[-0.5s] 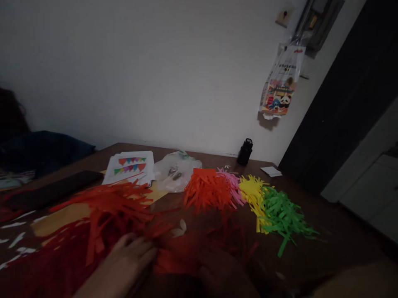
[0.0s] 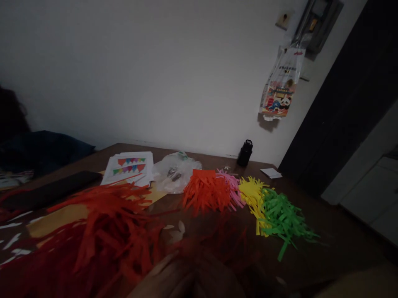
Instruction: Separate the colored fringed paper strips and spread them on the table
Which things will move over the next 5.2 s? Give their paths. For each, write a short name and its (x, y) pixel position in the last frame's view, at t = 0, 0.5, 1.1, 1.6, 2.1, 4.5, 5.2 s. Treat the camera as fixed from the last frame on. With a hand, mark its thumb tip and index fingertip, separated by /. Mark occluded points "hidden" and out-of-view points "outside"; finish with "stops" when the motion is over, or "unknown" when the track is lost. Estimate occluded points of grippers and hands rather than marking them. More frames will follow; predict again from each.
orange-red fringed paper strip: (187, 252) (177, 261) (175, 256) (183, 258) (183, 266) (179, 273) (176, 269)
right hand: (199, 281)/(190, 285) (200, 254)/(192, 256) (184, 262)/(183, 262) (192, 263)/(191, 272) (200, 260)/(204, 270) (189, 261)/(192, 270) (176, 263)/(182, 271)

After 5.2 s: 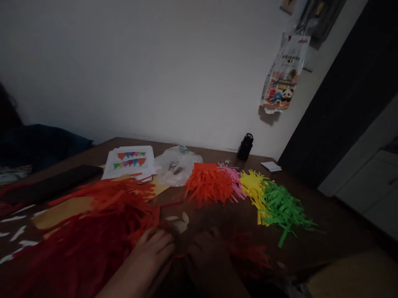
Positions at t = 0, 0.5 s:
orange-red fringed paper strip: (182, 257) (184, 264)
left hand: (169, 254)/(177, 260) (154, 250)/(165, 257)
right hand: (181, 251)/(188, 258) (192, 258)/(199, 265)

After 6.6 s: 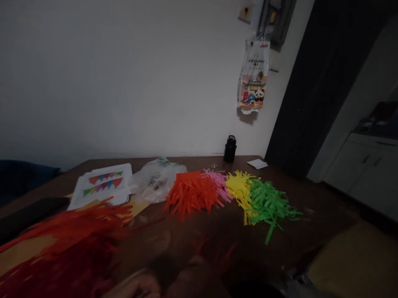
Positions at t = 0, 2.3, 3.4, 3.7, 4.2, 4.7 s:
pink fringed paper bunch: (218, 185) (238, 196) (239, 215) (235, 214) stops
right hand: outside (234, 216)/(240, 192) (236, 218)/(237, 201) (232, 229)/(231, 225) (232, 222)/(231, 229) (235, 214)/(231, 219)

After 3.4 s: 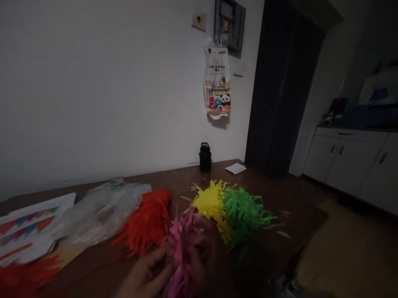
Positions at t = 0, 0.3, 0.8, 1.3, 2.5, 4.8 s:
pink fringed paper bunch: (183, 252) (178, 253) (178, 254) (180, 255) (179, 254) (179, 264)
left hand: (180, 254)/(176, 269) (177, 255)/(173, 267) (178, 260)/(174, 268) (176, 254)/(171, 268) (178, 257)/(176, 270) (169, 266)/(171, 254)
right hand: (194, 250)/(194, 227) (184, 269)/(183, 264) (187, 258)/(185, 269) (193, 245)/(189, 252) (180, 262)/(183, 245) (185, 254)/(187, 240)

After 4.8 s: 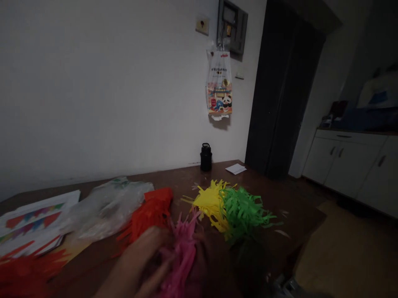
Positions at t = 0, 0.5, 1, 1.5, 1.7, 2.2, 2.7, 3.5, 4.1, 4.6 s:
left hand: (174, 257)/(176, 247) (172, 265)/(177, 258) (166, 256)/(168, 253) (166, 264)/(176, 258) (172, 266)/(178, 255) (174, 262)/(176, 260) (172, 262)/(177, 260) (173, 267)/(177, 264) (174, 269)/(178, 265) (174, 271)/(178, 267)
right hand: (188, 248)/(190, 235) (201, 239)/(193, 239) (201, 241)/(199, 247) (192, 248)/(189, 258) (190, 251)/(186, 261) (179, 270)/(183, 262) (192, 247)/(193, 264) (180, 269)/(182, 267) (184, 262)/(179, 268) (182, 265)/(178, 269)

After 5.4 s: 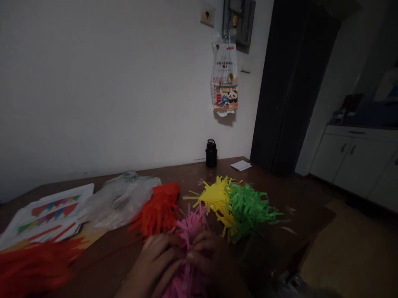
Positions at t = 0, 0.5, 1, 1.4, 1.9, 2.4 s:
left hand: (183, 260)/(186, 259) (182, 261)/(184, 259) (183, 262)/(185, 260) (183, 261)/(185, 260) (183, 261)/(186, 261) (178, 259)/(181, 269)

